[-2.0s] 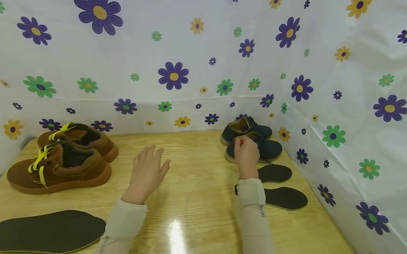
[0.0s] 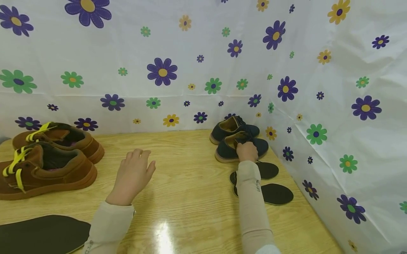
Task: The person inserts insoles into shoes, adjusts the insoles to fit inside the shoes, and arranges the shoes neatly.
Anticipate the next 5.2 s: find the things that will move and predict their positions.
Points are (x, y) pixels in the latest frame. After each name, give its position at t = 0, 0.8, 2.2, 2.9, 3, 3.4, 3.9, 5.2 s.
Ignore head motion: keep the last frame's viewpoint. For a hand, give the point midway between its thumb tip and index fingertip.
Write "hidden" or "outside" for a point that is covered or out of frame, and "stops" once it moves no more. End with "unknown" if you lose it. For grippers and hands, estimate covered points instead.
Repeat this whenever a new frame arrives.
navy blue shoe: (238, 149) (233, 151) (212, 165) (206, 169) (205, 169) (204, 170) stops
left hand: (149, 156) (149, 157) (151, 157) (155, 160) (155, 160) (158, 161) (161, 163) (182, 161)
right hand: (234, 145) (230, 148) (215, 164) (210, 166) (210, 167) (209, 170) stops

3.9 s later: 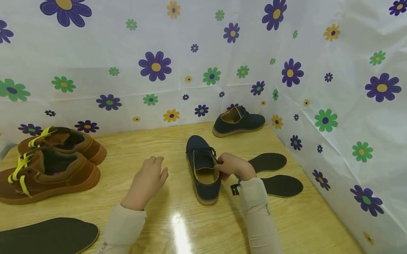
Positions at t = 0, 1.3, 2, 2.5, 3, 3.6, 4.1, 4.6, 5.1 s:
black insole: (275, 186) (275, 186) (275, 186) (275, 186) (275, 186) (269, 183) (270, 179) (270, 174) (253, 163)
left hand: (161, 162) (182, 158) (180, 157) (180, 158) (179, 157) stops
right hand: (209, 168) (210, 168) (213, 166) (242, 157) (271, 169) (278, 178) unknown

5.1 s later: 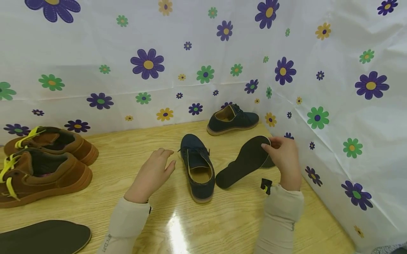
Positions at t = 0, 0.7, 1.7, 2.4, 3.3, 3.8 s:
black insole: (245, 162) (217, 156) (194, 152) (179, 140) (232, 133) (225, 168)
left hand: (170, 156) (186, 156) (179, 154) (165, 142) (189, 151) (196, 163)
right hand: (255, 140) (219, 141) (212, 138) (194, 144) (219, 139) (209, 162)

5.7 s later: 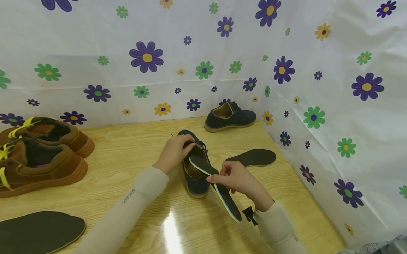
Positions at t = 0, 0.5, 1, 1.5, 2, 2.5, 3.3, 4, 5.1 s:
navy blue shoe: (195, 168) (192, 166) (191, 163) (193, 159) (196, 160) (196, 161) (192, 162) stops
black insole: (218, 185) (201, 180) (198, 177) (196, 178) (198, 169) (199, 167) (195, 160) (194, 162) (194, 168)
right hand: (209, 176) (197, 169) (188, 159) (188, 163) (191, 183) (195, 181) (190, 162) (189, 167) (193, 164)

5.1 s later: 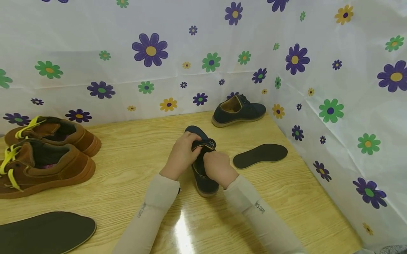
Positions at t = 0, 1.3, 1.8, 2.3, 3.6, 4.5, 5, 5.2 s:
navy blue shoe: (238, 111) (238, 111) (238, 111) (238, 111) (232, 111) (207, 112) (194, 114) (188, 116)
left hand: (196, 143) (186, 145) (188, 145) (182, 143) (163, 137) (163, 137) (158, 136) (153, 135)
right hand: (201, 162) (210, 156) (212, 156) (217, 141) (212, 114) (191, 117) (180, 121) (175, 123)

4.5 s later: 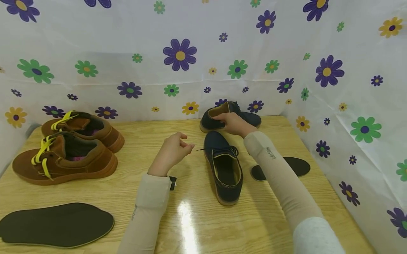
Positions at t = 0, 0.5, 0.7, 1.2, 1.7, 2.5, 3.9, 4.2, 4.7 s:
navy blue shoe: (224, 167) (224, 167) (224, 167) (224, 167) (224, 167) (224, 167) (225, 176) (225, 175) (229, 170)
navy blue shoe: (230, 118) (217, 119) (211, 121) (198, 128) (193, 131) (170, 150) (176, 163) (175, 163) (179, 162)
left hand: (185, 140) (180, 139) (176, 137) (165, 136) (165, 136) (156, 145) (159, 162) stops
right hand: (213, 122) (201, 125) (196, 127) (188, 134) (179, 141) (174, 161) (225, 163) (226, 164) (233, 160)

